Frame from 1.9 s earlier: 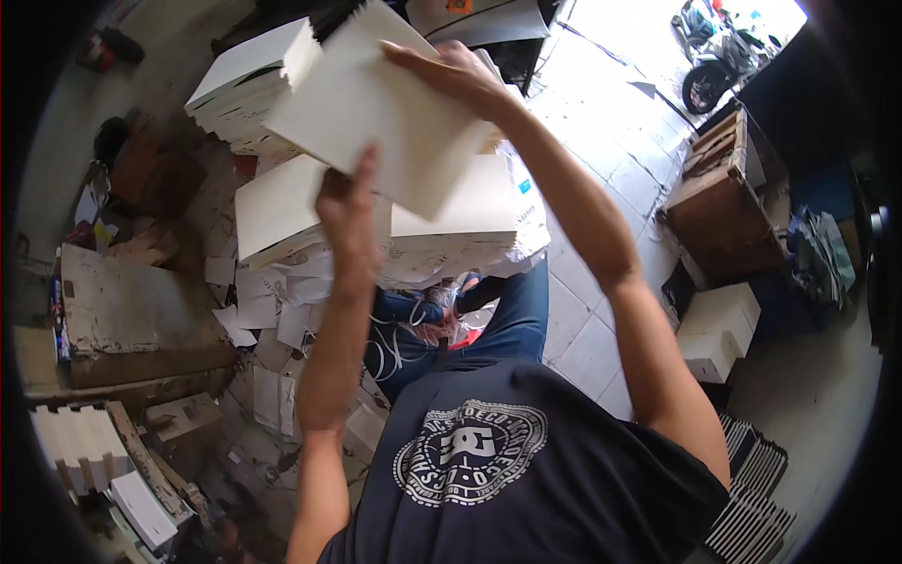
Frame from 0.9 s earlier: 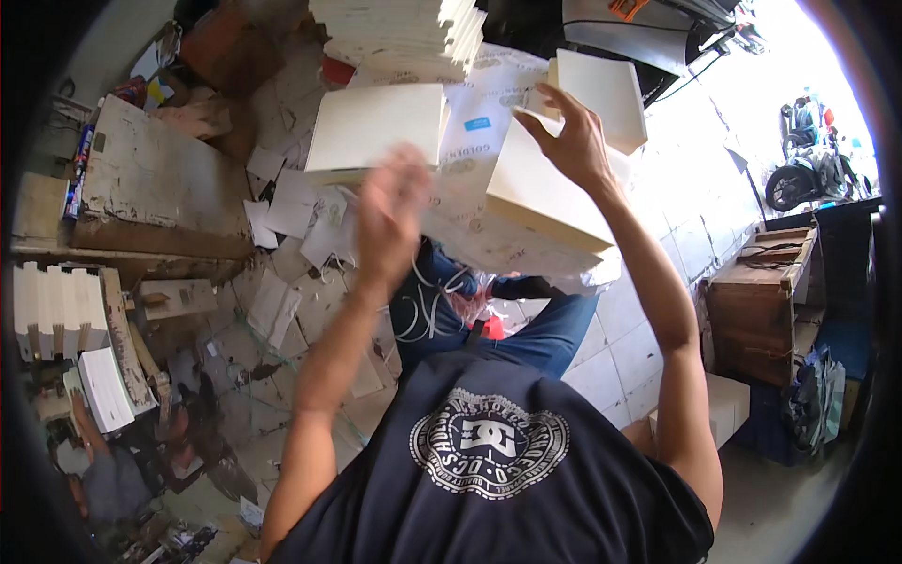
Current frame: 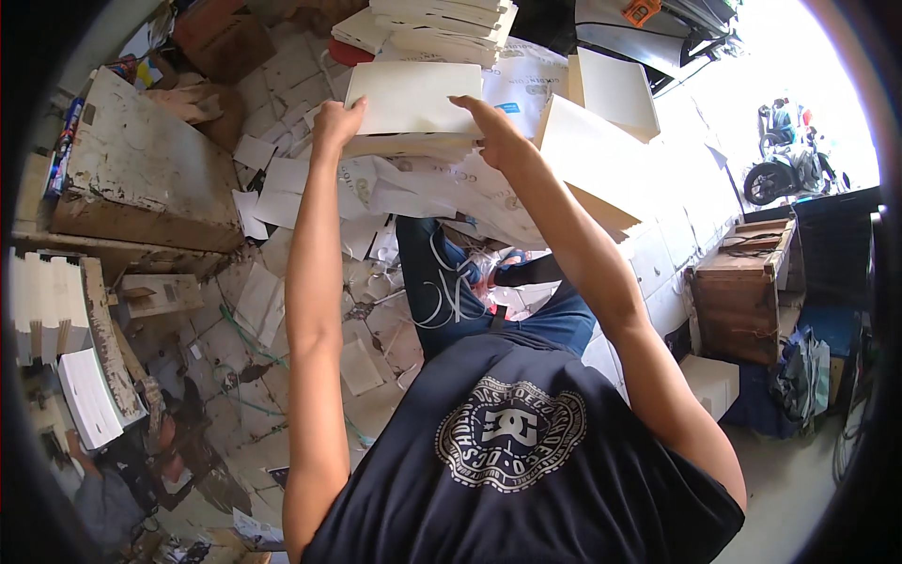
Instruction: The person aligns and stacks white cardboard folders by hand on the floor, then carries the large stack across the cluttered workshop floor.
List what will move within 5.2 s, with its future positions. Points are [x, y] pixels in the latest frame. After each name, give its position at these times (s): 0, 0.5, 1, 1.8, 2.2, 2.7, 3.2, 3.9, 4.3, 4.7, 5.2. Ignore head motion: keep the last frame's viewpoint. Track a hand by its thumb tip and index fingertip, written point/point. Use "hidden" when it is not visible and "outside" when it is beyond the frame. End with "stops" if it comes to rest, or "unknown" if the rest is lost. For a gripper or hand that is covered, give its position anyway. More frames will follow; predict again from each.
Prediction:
bundle of cream paper folders: [414, 102] [404, 84] [393, 96] [424, 66] [622, 117] [612, 149] stops
bundle of cream paper folders: hidden [435, 127] [435, 127] [435, 127] [435, 127] [435, 127] [435, 127] [435, 127] [419, 110] [414, 116] [412, 107]
left hand: [366, 99]/[347, 114] [353, 83]/[346, 96] [356, 107]/[340, 86] [347, 92]/[334, 72] [542, 65]/[526, 69] [556, 103]/[529, 115] [520, 71]/[512, 85] [400, 70]/[365, 67] [386, 111]/[352, 98] [381, 104]/[352, 102] [375, 87]/[361, 101]
right hand: [448, 97]/[460, 109] [436, 87]/[446, 81] [448, 108]/[452, 76] [484, 90]/[489, 49] [669, 124]/[643, 132] [651, 154]/[629, 166] [694, 168]/[665, 153] [759, 253]/[755, 224] [727, 259]/[718, 240] [468, 151]/[485, 139] [467, 98]/[462, 126]

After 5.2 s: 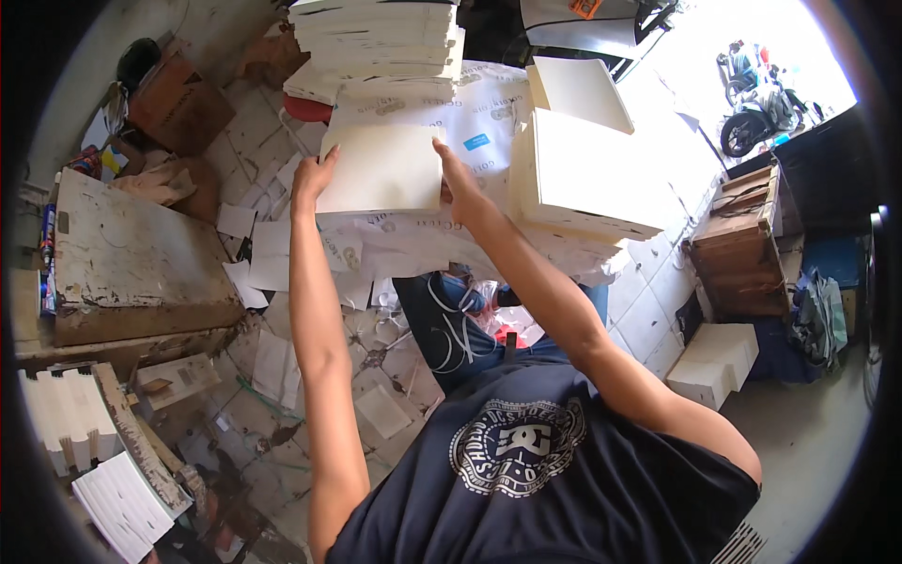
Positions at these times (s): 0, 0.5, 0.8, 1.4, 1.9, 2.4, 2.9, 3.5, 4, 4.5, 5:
bundle of cream paper folders: [381, 169] [357, 155] [379, 160] [389, 208] [388, 211] [379, 210] [400, 206] [393, 156] [377, 153] [375, 80] [706, 75]
single cream paper folder: outside outside outside outside outside outside [400, 192] hidden hidden hidden hidden
left hand: [339, 149]/[328, 165] [327, 166]/[310, 144] [344, 163]/[335, 150] [358, 168]/[347, 180] [359, 167]/[344, 177] [313, 172]/[321, 183] [357, 174]/[342, 177] [343, 179]/[327, 155] [345, 183]/[335, 164] [340, 207]/[338, 196] [546, 5]/[523, 19]
right hand: [432, 145]/[434, 171] [403, 161]/[421, 142] [396, 133]/[441, 100] outside/[463, 10] [376, 8]/[408, 7] [359, 14]/[343, 36] [435, 242]/[457, 242] [421, 178]/[434, 136] [371, 183]/[376, 103] [347, 121]/[386, 77] [724, 91]/[682, 81]

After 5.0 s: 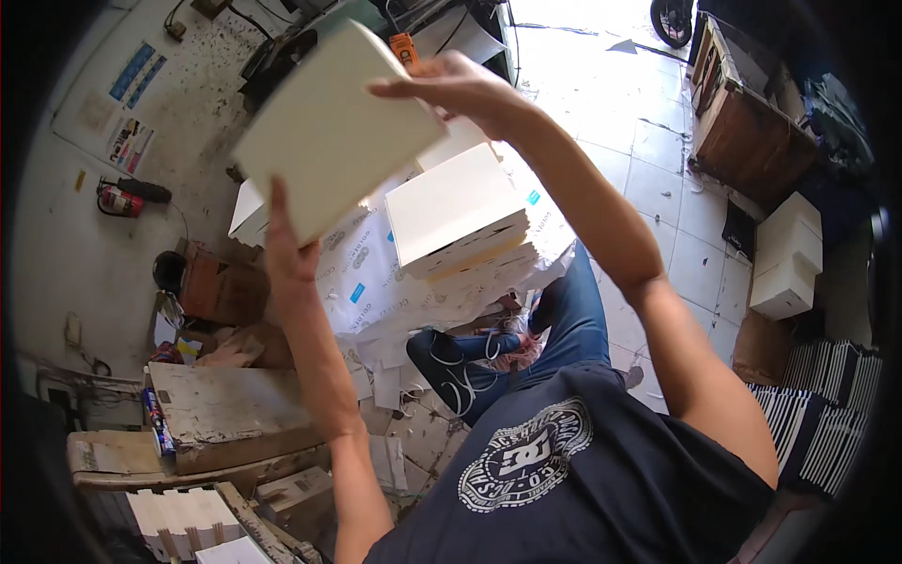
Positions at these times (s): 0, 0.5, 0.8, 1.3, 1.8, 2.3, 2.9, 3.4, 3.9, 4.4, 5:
bundle of cream paper folders: [338, 130] [443, 184] [449, 189] [443, 189] [462, 191] stops
bundle of cream paper folders: [248, 211] [248, 211] [248, 211] [248, 211] [248, 211] [275, 196] [295, 178] [301, 173] [308, 189] [318, 266] [342, 290]
left hand: [277, 183]/[301, 175] [389, 191]/[393, 210] [397, 200]/[397, 220] [338, 225]/[383, 208] [238, 236]/[227, 237] [238, 241]/[266, 250] [254, 208]/[259, 226] [263, 203]/[271, 214] [269, 218]/[280, 237] [294, 320]/[287, 293] [329, 317]/[299, 309]
right hand: [381, 101]/[402, 103] [479, 154]/[491, 169] [482, 160]/[498, 176] [500, 127]/[476, 132] [517, 76]/[523, 80] [311, 153]/[341, 161] [320, 158]/[340, 169] [315, 156]/[342, 165] [338, 162]/[343, 153] [332, 249]/[328, 231] [350, 284]/[355, 236]

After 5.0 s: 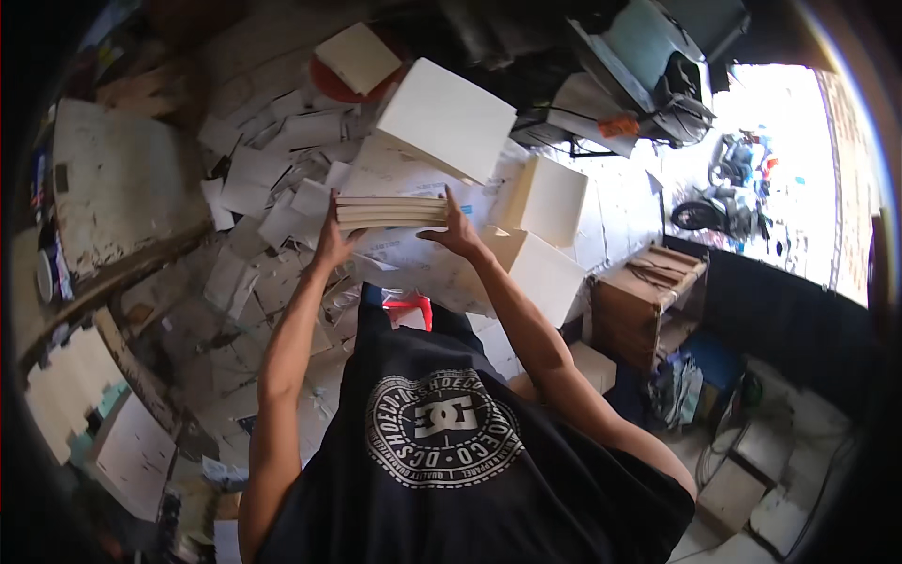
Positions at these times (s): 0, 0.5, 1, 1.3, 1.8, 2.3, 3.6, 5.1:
bundle of cream paper folders: [393, 214] [394, 220] [563, 304] [576, 301] [565, 301] [555, 293] [548, 295] [548, 295]
left hand: [364, 226]/[337, 189] [358, 232]/[343, 199] [506, 249]/[480, 229] [554, 249]/[523, 255] [542, 254]/[508, 257] [497, 250]/[486, 237] [203, 363]/[214, 349] [411, 69]/[411, 89]
right hand: [417, 235]/[445, 185] [405, 230]/[399, 203] [597, 300]/[569, 266] [594, 297]/[576, 292] [579, 292]/[564, 286] [587, 284]/[550, 274] [441, 348]/[447, 348] [520, 191]/[485, 167]

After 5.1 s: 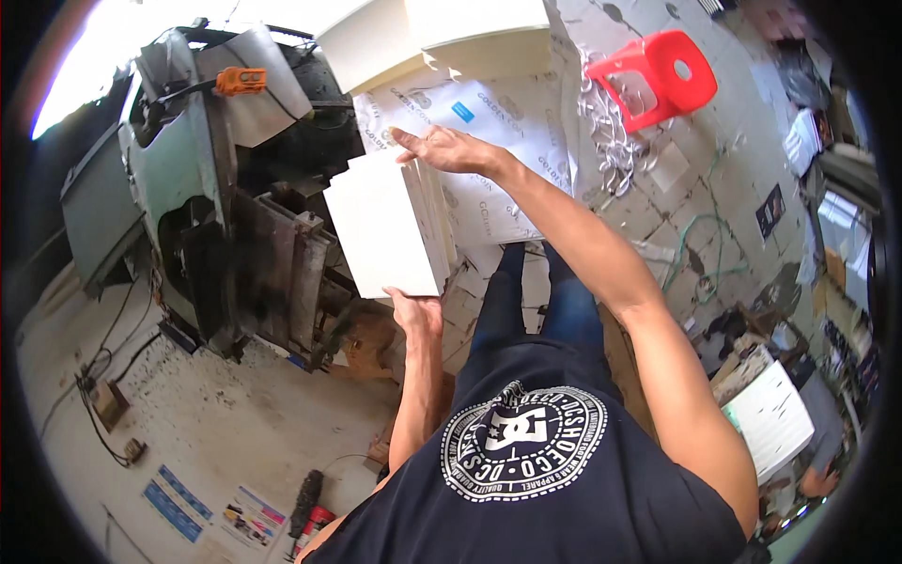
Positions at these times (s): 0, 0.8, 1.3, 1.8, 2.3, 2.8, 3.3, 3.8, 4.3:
bundle of cream paper folders: [385, 228] [394, 263] [378, 254] [483, 177] [514, 130] stops
bundle of cream paper folders: hidden [360, 187] [360, 187] [360, 187] [360, 187] [406, 199] [400, 209] [390, 223] [363, 244]
left hand: [382, 284]/[397, 261] [379, 298]/[378, 292] [360, 285]/[322, 271] [427, 189]/[416, 178] [335, 166]/[330, 168] [360, 217]/[352, 220] [358, 268]/[357, 269] [371, 265]/[389, 256] [375, 277]/[345, 272]
right hand: [391, 133]/[404, 163] [430, 257]/[433, 211] [419, 250]/[402, 177] [544, 159]/[543, 133] [546, 118]/[548, 119] [416, 172]/[441, 146] [401, 178]/[434, 150] [417, 209]/[450, 188] [413, 219]/[389, 181]

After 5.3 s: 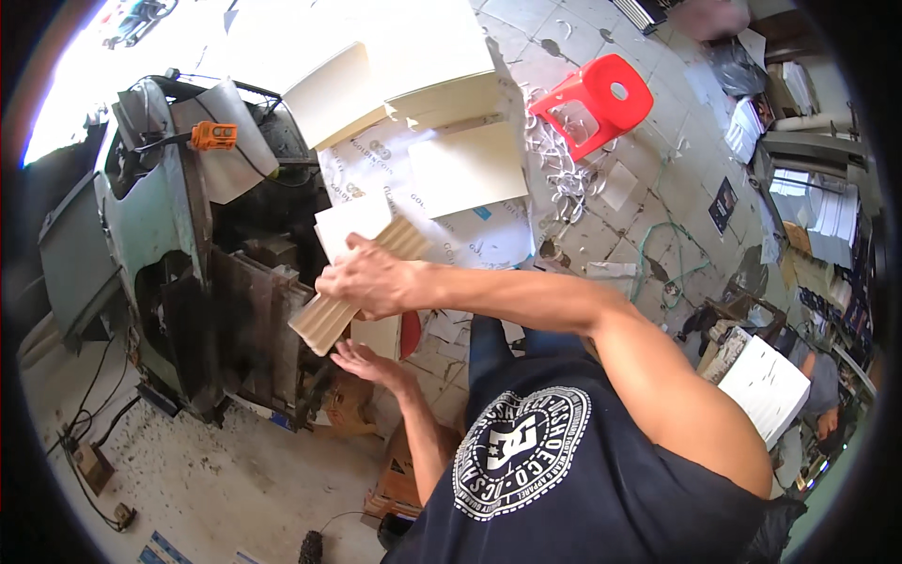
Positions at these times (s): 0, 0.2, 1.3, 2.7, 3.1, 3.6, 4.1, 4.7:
bundle of cream paper folders: [355, 286] [413, 246] [466, 160] stops
bundle of cream paper folders: [350, 223] [350, 223] [350, 223] [355, 249] [353, 261] [370, 256] [361, 292] [357, 279]
left hand: [350, 344]/[328, 346] [386, 268]/[370, 241] [331, 277]/[324, 278] [330, 283]/[321, 287] [343, 309]/[367, 295] [347, 302]/[368, 284] [370, 322]/[347, 315] [364, 313]/[325, 310]
right hand: [353, 311]/[334, 290] [444, 273]/[443, 226] [458, 223]/[465, 220] [358, 238]/[388, 207] [330, 219]/[348, 202] [357, 252]/[372, 227] [407, 264]/[386, 239] [385, 264]/[356, 211]

